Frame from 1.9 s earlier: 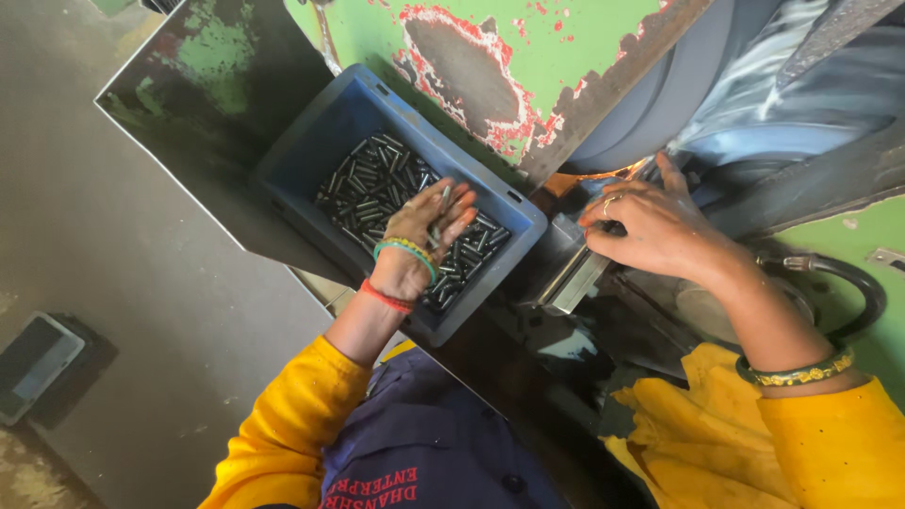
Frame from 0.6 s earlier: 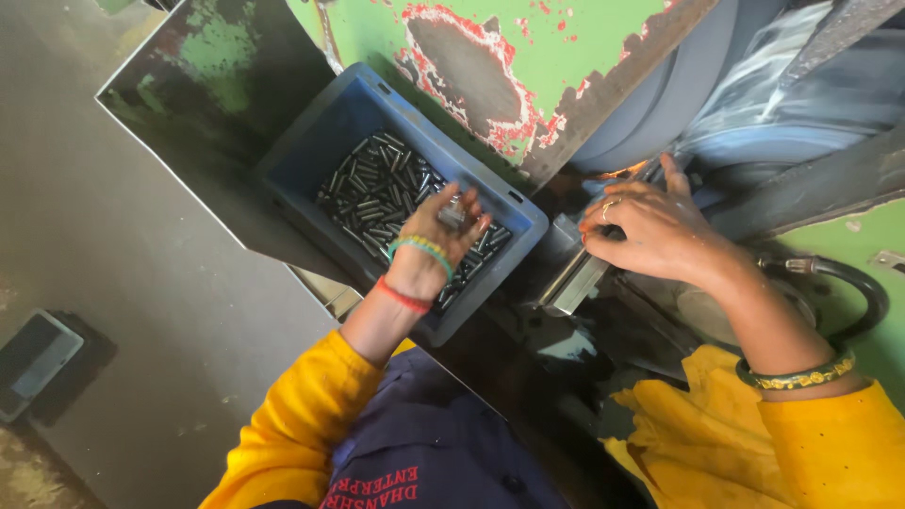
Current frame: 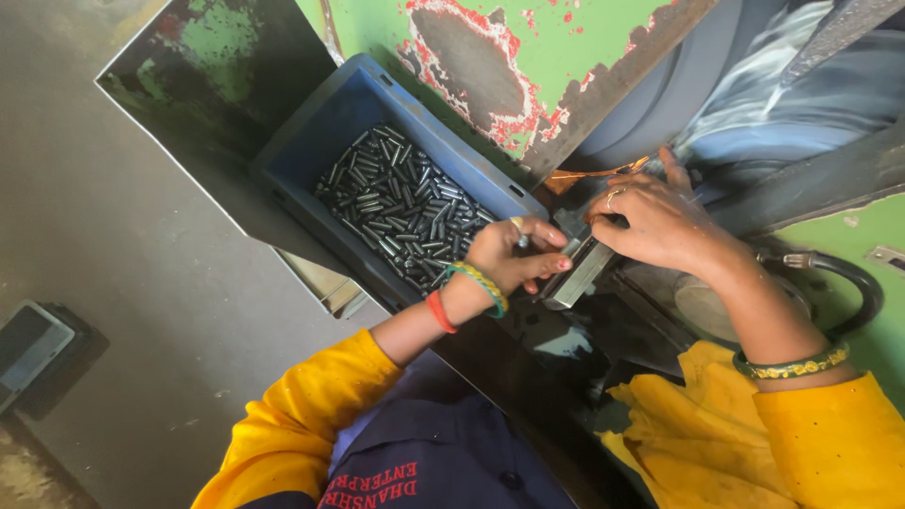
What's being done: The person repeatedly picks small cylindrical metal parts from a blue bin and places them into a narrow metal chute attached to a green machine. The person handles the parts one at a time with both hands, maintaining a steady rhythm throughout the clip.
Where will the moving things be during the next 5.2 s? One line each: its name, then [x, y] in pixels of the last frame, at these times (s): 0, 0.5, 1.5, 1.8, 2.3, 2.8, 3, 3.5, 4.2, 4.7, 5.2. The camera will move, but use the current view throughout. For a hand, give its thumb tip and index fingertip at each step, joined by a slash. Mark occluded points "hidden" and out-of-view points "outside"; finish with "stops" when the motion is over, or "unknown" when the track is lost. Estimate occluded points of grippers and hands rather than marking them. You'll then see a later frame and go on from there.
left hand: [563, 264]/[561, 246] [549, 224]/[554, 208] [569, 258]/[574, 249] [565, 231]/[582, 229] [559, 217]/[586, 233] [573, 250]/[577, 235] [579, 258]/[575, 245] [573, 256]/[576, 246] [504, 174]/[508, 158] [417, 260]/[404, 193] [421, 257]/[428, 233]
right hand: [598, 230]/[597, 222] [582, 250]/[589, 229] [601, 229]/[597, 225] [582, 250]/[585, 215] [602, 234]/[589, 222] [620, 225]/[592, 216] [620, 225]/[586, 218] [622, 219]/[579, 213] [595, 244]/[595, 230] stops

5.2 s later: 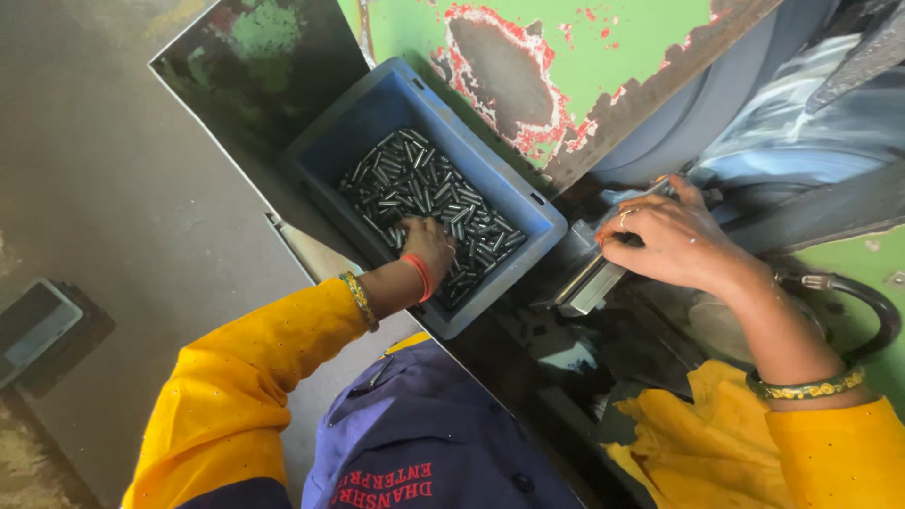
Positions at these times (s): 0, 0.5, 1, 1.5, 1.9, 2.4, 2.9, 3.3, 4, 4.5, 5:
handful of metal pins: hidden [476, 226] [468, 219] [573, 231] [553, 235] [544, 225] [573, 243] hidden hidden hidden hidden
small metal pin: hidden hidden hidden hidden hidden hidden hidden [593, 263] [613, 249] hidden hidden
left hand: [433, 261]/[442, 238] [475, 218]/[473, 217] [470, 198]/[476, 197] [603, 249]/[600, 245] [555, 216]/[570, 201] [550, 237]/[558, 214] [602, 264]/[599, 246] [576, 262]/[591, 252] [573, 262]/[605, 240] [571, 274]/[578, 258] [582, 270]/[588, 240]
right hand: [609, 251]/[609, 243] [615, 249]/[615, 241] [617, 242]/[612, 238] [620, 231]/[611, 229] [605, 263]/[608, 240] [614, 249]/[614, 239] [621, 238]/[621, 232] [630, 234]/[618, 229] [596, 269]/[615, 241] [611, 255]/[610, 240] [614, 243]/[605, 233]

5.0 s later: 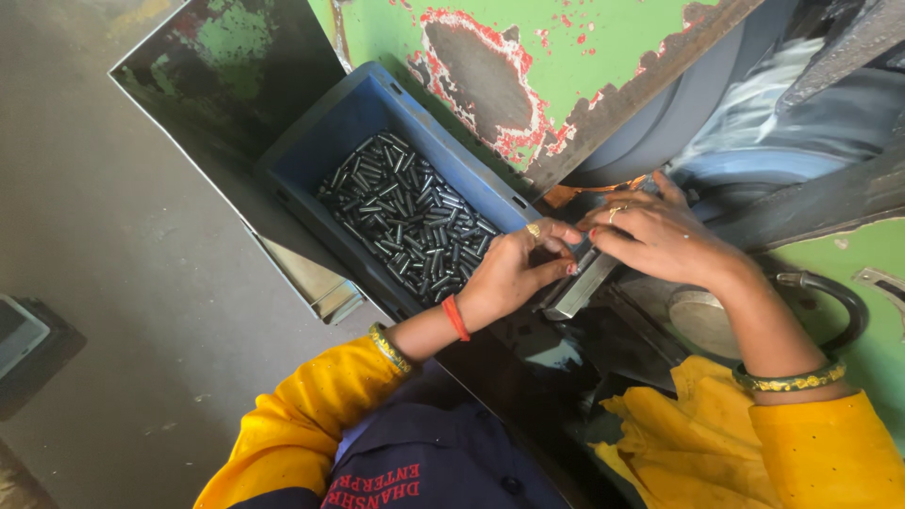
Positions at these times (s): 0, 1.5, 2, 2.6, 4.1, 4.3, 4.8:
handful of metal pins: hidden hidden [471, 209] [557, 255] [535, 265] [534, 256] [560, 256]
left hand: [570, 267]/[574, 237] [428, 247]/[430, 224] [464, 225]/[457, 207] [557, 282]/[544, 282] [561, 284]/[571, 269] [563, 278]/[565, 265] [566, 245]/[580, 249]
right hand: [599, 239]/[590, 229] [595, 252]/[592, 240] [597, 252]/[594, 239] [600, 245]/[597, 234] [597, 253]/[593, 250] [596, 245]/[592, 243] [577, 274]/[588, 250]

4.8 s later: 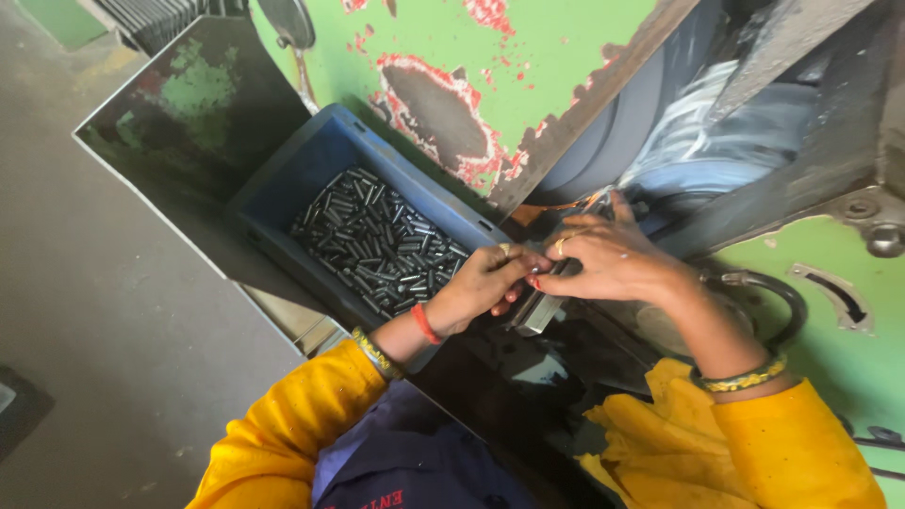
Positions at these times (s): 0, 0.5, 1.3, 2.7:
left hand: [530, 265]/[545, 267] [508, 265]/[522, 254] [530, 266]/[541, 260] [535, 288]/[530, 282]
right hand: [543, 291]/[553, 267] [555, 266]/[551, 257] [543, 274]/[538, 249] [558, 264]/[556, 253]

